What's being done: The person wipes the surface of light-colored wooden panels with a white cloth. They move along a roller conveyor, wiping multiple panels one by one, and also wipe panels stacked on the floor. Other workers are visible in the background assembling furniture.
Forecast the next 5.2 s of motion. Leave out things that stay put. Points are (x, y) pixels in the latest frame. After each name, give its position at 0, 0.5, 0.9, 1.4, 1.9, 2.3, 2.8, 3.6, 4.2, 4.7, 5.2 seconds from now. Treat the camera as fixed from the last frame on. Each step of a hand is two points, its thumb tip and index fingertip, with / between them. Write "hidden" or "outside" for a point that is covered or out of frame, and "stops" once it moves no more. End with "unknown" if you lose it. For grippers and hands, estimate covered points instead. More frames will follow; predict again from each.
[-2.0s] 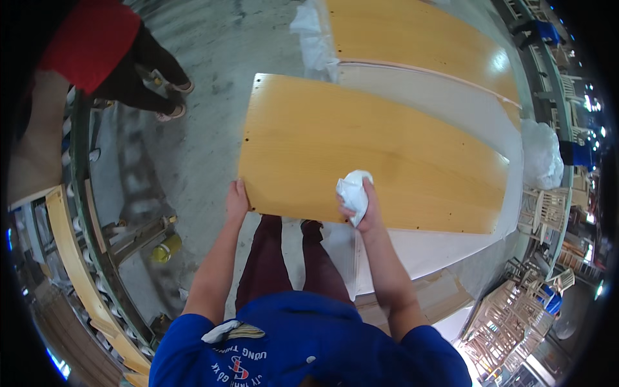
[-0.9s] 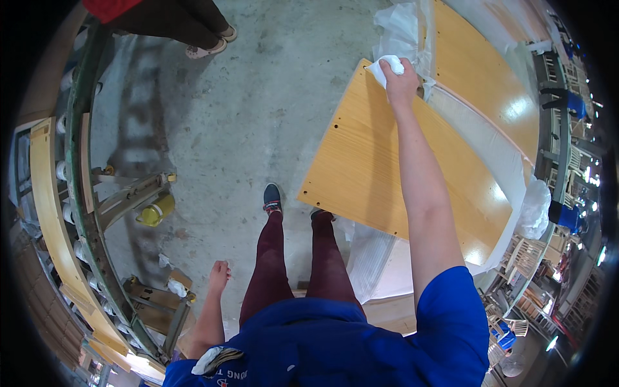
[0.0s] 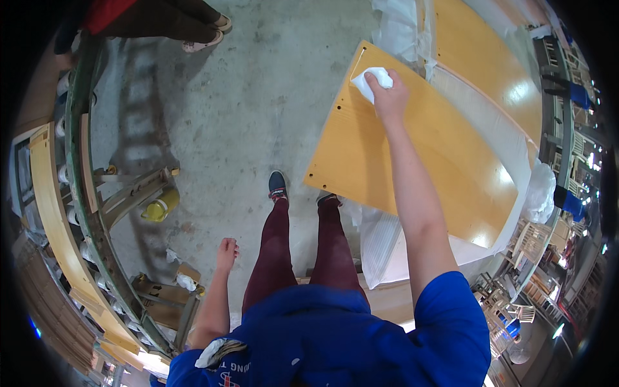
white cloth-like glue bag: (371, 82) (359, 109) (355, 119) (330, 174) (329, 177) (335, 181) (341, 190) (375, 208) (407, 220) (418, 228) (441, 239)
left hand: (234, 237)/(236, 241) (229, 235)/(230, 239) (232, 238)/(234, 241) (234, 236)/(235, 239) (236, 234)/(236, 237) (238, 233)/(239, 235) (238, 232)/(237, 235) (250, 228)/(248, 230) (277, 223)/(273, 223) (306, 225)/(302, 225) (377, 237)/(374, 235)
right hand: (367, 73)/(377, 79) (354, 101)/(366, 107) (350, 112)/(362, 116) (325, 170)/(338, 170) (323, 173)/(335, 173) (331, 177)/(341, 176) (337, 186)/(347, 185) (372, 202)/(382, 202) (407, 217)/(412, 217) (419, 224)/(422, 226) (444, 236)/(443, 240)

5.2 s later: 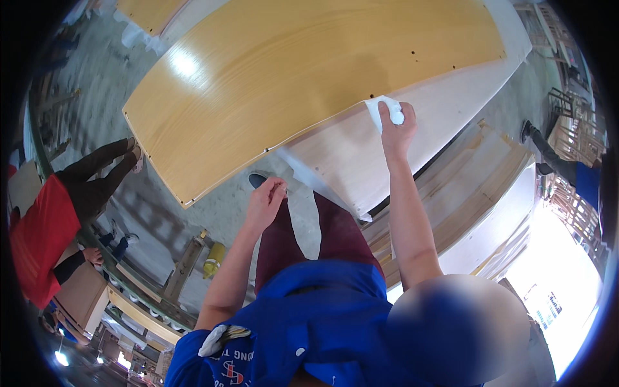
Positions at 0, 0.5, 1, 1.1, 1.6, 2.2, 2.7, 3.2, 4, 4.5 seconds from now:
white cloth-like glue bag: (384, 110) (389, 105) (425, 94) (434, 92) (464, 85) (474, 81) (504, 71) (509, 69) (498, 7) outside
left hand: (283, 186)/(284, 185) (321, 56)/(316, 53) (340, 27)/(324, 14) (341, 29)/(324, 15) (336, 31)/(318, 18) (334, 31)/(315, 19) (333, 33)/(313, 20) (335, 32)/(312, 20) (336, 37)/(315, 24) (337, 41)/(315, 28)
right hand: (381, 104)/(391, 108) (386, 100)/(396, 101) (422, 88)/(429, 95) (432, 86)/(438, 92) (465, 79)/(468, 88) (476, 74)/(478, 82) (506, 66)/(507, 74) (509, 63)/(511, 72) (501, 2)/(504, 8) outside

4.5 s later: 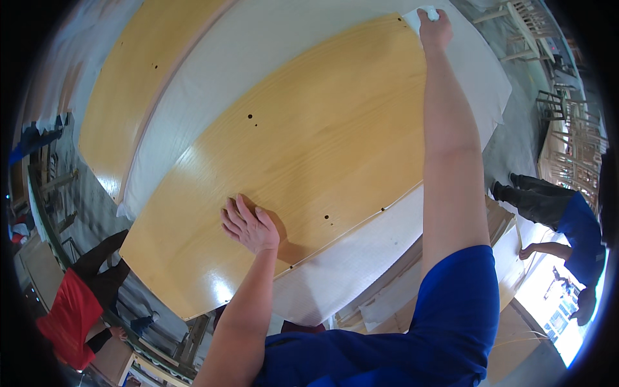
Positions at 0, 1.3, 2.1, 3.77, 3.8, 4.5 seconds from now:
white cloth-like glue bag: (420, 17) (455, 71) (475, 106) (266, 99) (266, 99) (295, 139)
left hand: (258, 207)/(236, 196) (256, 204)/(234, 193) (254, 203)/(232, 192) (263, 203)/(245, 188) stops
right hand: (418, 8)/(434, 10) (450, 65)/(461, 63) (470, 100)/(480, 99) (253, 100)/(268, 85) (252, 101)/(268, 85) (284, 139)/(298, 129)

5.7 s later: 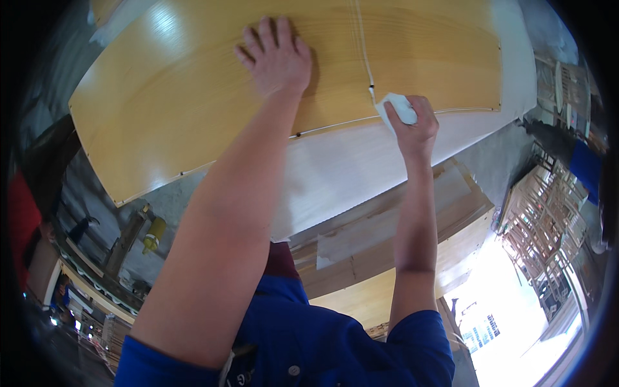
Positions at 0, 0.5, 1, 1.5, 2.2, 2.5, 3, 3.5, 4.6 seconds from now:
white cloth-like glue bag: (396, 110) (349, 192) (146, 306) (121, 328) (141, 342) (152, 346) (156, 343) (136, 338) (145, 339)
wooden panel with cleats: hidden (212, 352) (212, 352) (212, 352) (212, 352) (206, 364) outside stops
left hand: (297, 39)/(282, 16) (203, 143)/(205, 132) (177, 319)/(175, 315) (198, 319)/(197, 314) (200, 345)/(200, 344) (198, 350)/(198, 350) (158, 328)/(156, 328) stops
right hand: (389, 104)/(402, 101) (363, 189)/(339, 154) (131, 307)/(126, 303) (109, 328)/(115, 331) (132, 339)/(141, 345) (144, 343)/(153, 348) (146, 340)/(152, 343) (125, 334)/(130, 338) (134, 335)/(140, 337)

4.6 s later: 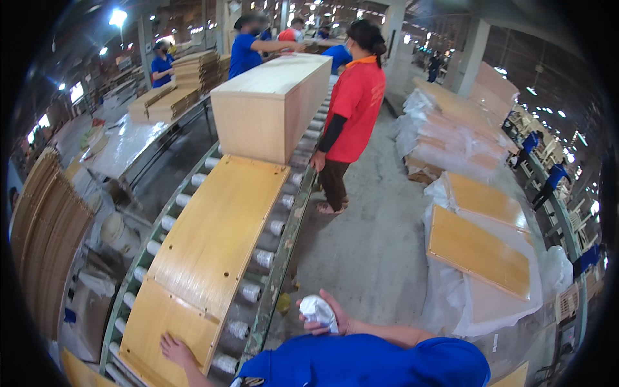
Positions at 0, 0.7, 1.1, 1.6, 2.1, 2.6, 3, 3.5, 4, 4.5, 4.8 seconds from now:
white cloth-like glue bag: (318, 313) (306, 322) (309, 319) (311, 318) (317, 318) (333, 325) (330, 308) (303, 316) (341, 291) (341, 287) (322, 282)
wooden panel with cleats: (198, 261) (211, 242) (216, 240) (206, 251) (207, 250) (220, 207) (254, 157) stops
wooden panel with cleats: (82, 373) (82, 373) (82, 373) (82, 373) (82, 373) (82, 373) (82, 373) hidden outside (191, 337) (182, 316)
left hand: (173, 338)/(163, 332) (173, 332)/(164, 330) (173, 333)/(165, 331) (170, 337)/(161, 332) (177, 322)/(168, 317) (194, 244)/(184, 244) (164, 343)/(156, 339) outside (246, 375)/(243, 383) (270, 284)/(267, 297) (229, 290)/(223, 298)
right hand: (322, 291)/(298, 304) (306, 300)/(284, 313) (310, 298)/(287, 309) (311, 298)/(288, 310) (321, 298)/(297, 308) (341, 304)/(318, 313) (330, 287)/(309, 300) (289, 294)/(276, 321) (334, 268)/(319, 291) (336, 267)/(321, 284) (322, 265)/(307, 272)

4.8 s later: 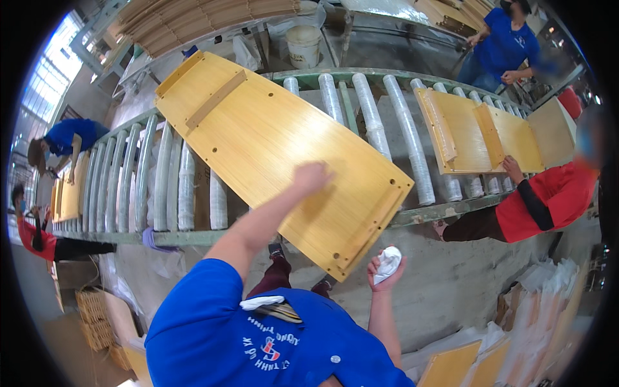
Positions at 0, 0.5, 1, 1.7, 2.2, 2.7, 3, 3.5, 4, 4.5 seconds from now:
white cloth-like glue bag: (388, 263) (389, 264) (397, 231) (398, 158) (390, 119) (374, 110) (380, 123) (394, 162) (400, 193) (395, 122)
wooden panel with cleats: (280, 155) (264, 133) (276, 143) (293, 148) (296, 148) (288, 156) stops
left hand: (334, 175)/(322, 172) (200, 116)/(190, 111) (180, 143)/(170, 144) (179, 195)/(164, 190) (314, 163)/(313, 148) stops
right hand: (406, 256)/(392, 244) (408, 265)/(401, 251) (416, 232)/(407, 219) (416, 153)/(402, 147) (396, 112)/(396, 114) (372, 105)/(378, 109) (379, 118)/(384, 122) (395, 157)/(399, 163) (401, 188)/(405, 194) (399, 115)/(396, 114)

